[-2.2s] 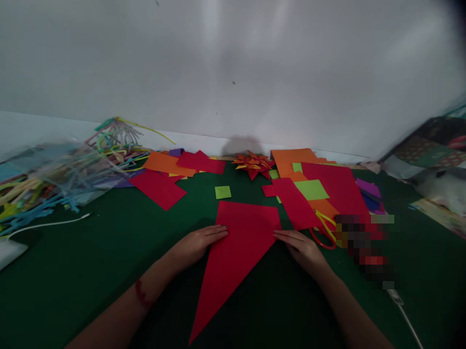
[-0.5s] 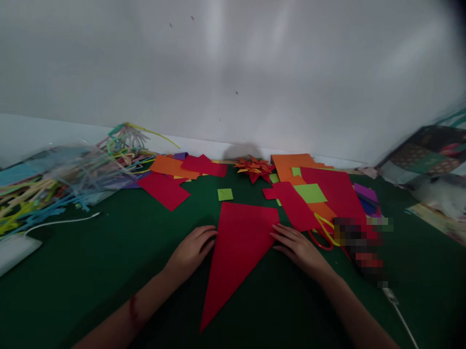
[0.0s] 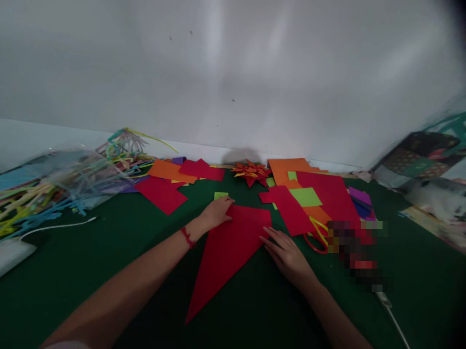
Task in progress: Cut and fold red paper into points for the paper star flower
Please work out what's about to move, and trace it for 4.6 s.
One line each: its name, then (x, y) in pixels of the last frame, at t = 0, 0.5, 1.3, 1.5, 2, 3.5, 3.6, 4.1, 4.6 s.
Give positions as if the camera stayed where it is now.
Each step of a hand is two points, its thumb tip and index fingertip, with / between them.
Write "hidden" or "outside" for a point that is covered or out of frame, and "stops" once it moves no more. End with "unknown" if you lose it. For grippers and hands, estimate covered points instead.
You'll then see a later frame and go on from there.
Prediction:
large folded red paper: (230, 246) (232, 245) (233, 253) (234, 254) (234, 255) (256, 205) (259, 204) (267, 217) (266, 221)
left hand: (231, 217)/(234, 203) (228, 214)/(227, 204) (229, 237)/(238, 231) (228, 240)/(238, 234) (228, 252)/(238, 242) (246, 204)/(251, 193) (244, 204)/(251, 192) (240, 221)/(257, 209) (236, 225)/(250, 217)
right hand: (270, 250)/(259, 238) (262, 256)/(252, 242) (266, 252)/(257, 244) (267, 250)/(258, 242) (279, 230)/(277, 226) (262, 199)/(259, 195) (264, 201)/(259, 197) (271, 221)/(263, 209) (272, 224)/(261, 215)

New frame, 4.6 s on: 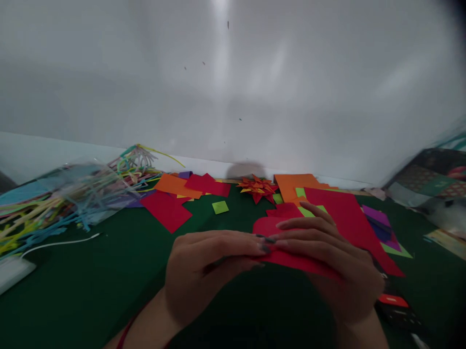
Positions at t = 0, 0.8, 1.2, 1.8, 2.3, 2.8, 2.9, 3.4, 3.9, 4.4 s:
large folded red paper: (285, 254) (266, 260) (260, 272) (260, 260) (271, 237) (270, 213) (270, 213) (269, 215) (270, 219) (272, 225)
left hand: (250, 257)/(268, 250) (244, 226)/(251, 221) (244, 222)/(243, 230) (246, 219)/(251, 221) (239, 228)/(252, 223) (230, 217)/(233, 214) (228, 216)/(231, 211) (232, 221)/(235, 218) (234, 223)/(237, 218) (235, 223)/(235, 224)
right hand: (291, 256)/(279, 246) (264, 233)/(264, 230) (263, 228)/(261, 219) (273, 215)/(262, 208) (280, 205)/(263, 212) (326, 231)/(324, 200) (324, 232)/(322, 205) (318, 221)/(322, 201) (322, 220)/(322, 216) (319, 235)/(312, 228)

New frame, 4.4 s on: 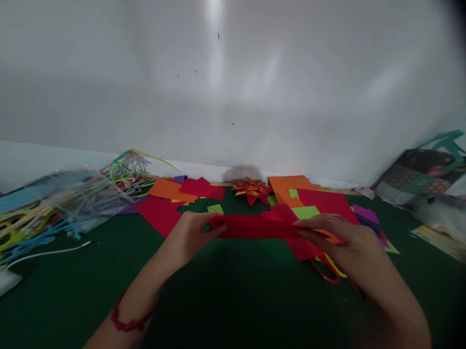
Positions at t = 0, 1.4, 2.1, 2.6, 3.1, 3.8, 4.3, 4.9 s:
large folded red paper: (262, 226) (248, 251) (275, 238) (274, 237) (270, 241) (259, 245) (254, 239) (239, 225)
left hand: (226, 225)/(227, 226) (252, 254)/(258, 243) (235, 247)/(243, 249) (230, 255)/(238, 258) (235, 242)/(237, 249) (226, 239)/(242, 236) (229, 244)/(242, 243) (214, 203)/(216, 203)
right hand: (305, 234)/(299, 228) (265, 247)/(254, 247) (294, 212)/(294, 206) (290, 211)/(292, 206) (275, 240)/(271, 214) (278, 251)/(271, 236) (281, 247)/(272, 238) (274, 216)/(265, 215)

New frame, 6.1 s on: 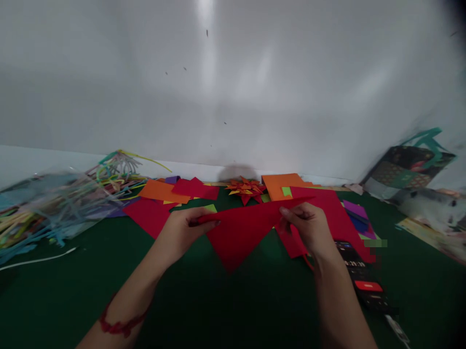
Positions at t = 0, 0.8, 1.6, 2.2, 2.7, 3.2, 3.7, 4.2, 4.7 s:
large folded red paper: (242, 228) (248, 216) (242, 225) (243, 232) (245, 257) (249, 255) (245, 269) (242, 256) (246, 246)
left hand: (216, 222)/(216, 220) (215, 225)/(222, 218) (212, 238)/(228, 229) (218, 246)/(234, 242) (218, 242)/(227, 239) (217, 254)/(225, 248) (217, 248)/(227, 244) (221, 231)/(226, 221) (227, 225)/(225, 234)

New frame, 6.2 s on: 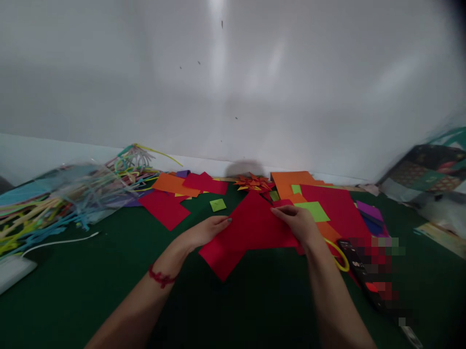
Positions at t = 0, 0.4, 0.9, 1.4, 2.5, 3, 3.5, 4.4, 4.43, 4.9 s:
large folded red paper: (251, 230) (259, 244) (258, 246) (255, 245) (254, 249) (252, 252) (256, 247) (247, 243) stops
left hand: (232, 220)/(236, 227) (252, 289)/(250, 254) (238, 271)/(230, 247) (242, 279)/(231, 250) (232, 259)/(230, 251) (226, 249)/(227, 249) (220, 254)/(235, 246) (244, 264)/(247, 245) (245, 264)/(247, 245) (234, 256)/(238, 239)
right hand: (274, 211)/(272, 213) (278, 231)/(278, 233) (277, 234)/(277, 237) (275, 236)/(278, 231) (254, 237)/(259, 224) (267, 234)/(267, 221) (278, 229)/(277, 222) (249, 245)/(253, 224) (248, 246)/(252, 225) (257, 244)/(264, 227)

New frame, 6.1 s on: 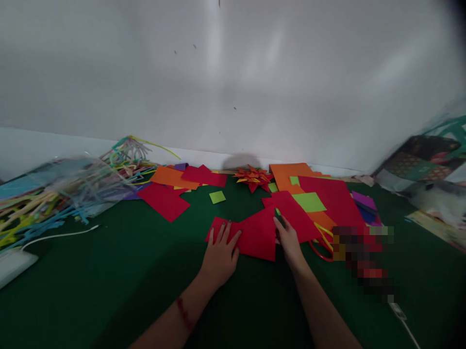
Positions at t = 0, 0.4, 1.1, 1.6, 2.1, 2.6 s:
large folded red paper: (253, 237) (254, 237) (254, 270) (247, 241) (252, 233) (246, 229)
left hand: (238, 247)/(242, 230) (236, 244)/(244, 229) (233, 254)/(248, 238) (229, 200)/(230, 197) (232, 179)/(233, 186) (230, 179)/(227, 192)
right hand: (274, 218)/(278, 215) (268, 223)/(268, 228) (255, 244)/(256, 246) (251, 227)/(262, 234) (250, 202)/(247, 213) (252, 203)/(246, 212)

